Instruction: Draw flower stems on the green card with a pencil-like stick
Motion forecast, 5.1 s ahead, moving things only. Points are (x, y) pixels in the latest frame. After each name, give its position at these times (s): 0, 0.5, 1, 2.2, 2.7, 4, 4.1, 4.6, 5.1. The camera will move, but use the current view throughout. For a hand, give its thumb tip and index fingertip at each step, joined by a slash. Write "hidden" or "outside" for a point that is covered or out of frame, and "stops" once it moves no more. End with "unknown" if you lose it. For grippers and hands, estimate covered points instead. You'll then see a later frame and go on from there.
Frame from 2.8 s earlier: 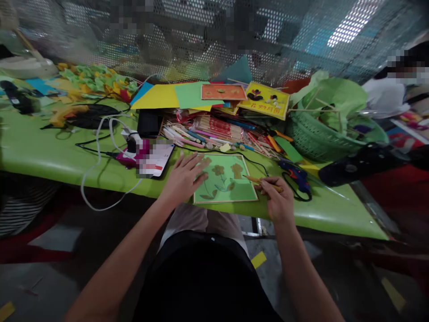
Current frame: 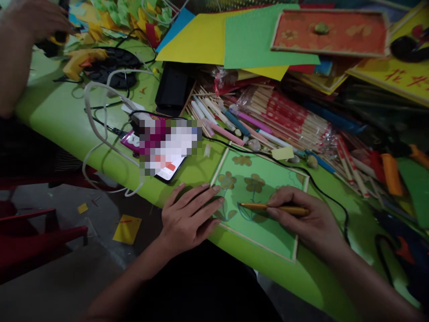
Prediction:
yellow pencil-like stick: (274, 208) (277, 212) (276, 210) (277, 210) (278, 211) (282, 213) (280, 211) (283, 215) (280, 213)
right hand: (268, 208)/(272, 208) (270, 210)/(276, 212) (269, 208)/(273, 211) (271, 209)/(276, 212) (271, 210)/(276, 211) (275, 212)/(281, 215) stops

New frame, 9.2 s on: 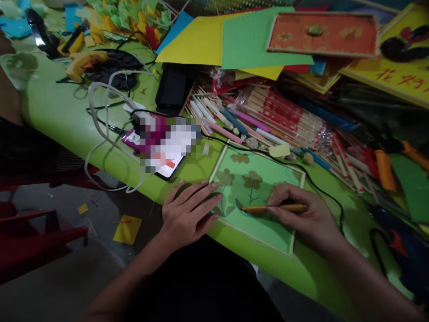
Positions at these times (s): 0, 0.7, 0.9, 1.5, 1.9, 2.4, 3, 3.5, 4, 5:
yellow pencil-like stick: (273, 208) (276, 210) (279, 212) (274, 208) (276, 209) (280, 211) (279, 211) (278, 211) (280, 211) (316, 174)
right hand: (268, 206)/(274, 209) (271, 209)/(277, 212) (271, 210)/(278, 213) (269, 206)/(274, 209) (270, 207)/(277, 211) (274, 209)/(281, 210) (274, 210)/(280, 211) (273, 210)/(281, 212) (273, 210)/(279, 211) (332, 171)/(328, 171)

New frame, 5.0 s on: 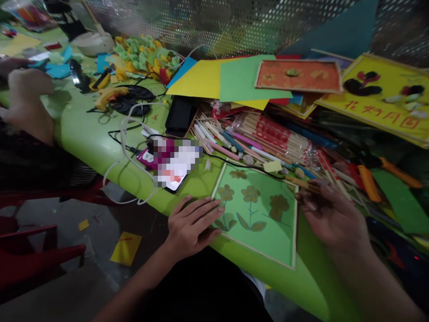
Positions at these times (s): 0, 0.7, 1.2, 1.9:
left hand: (220, 227)/(225, 209) (215, 239)/(221, 224) (214, 224)/(222, 217) (206, 218)/(220, 211)

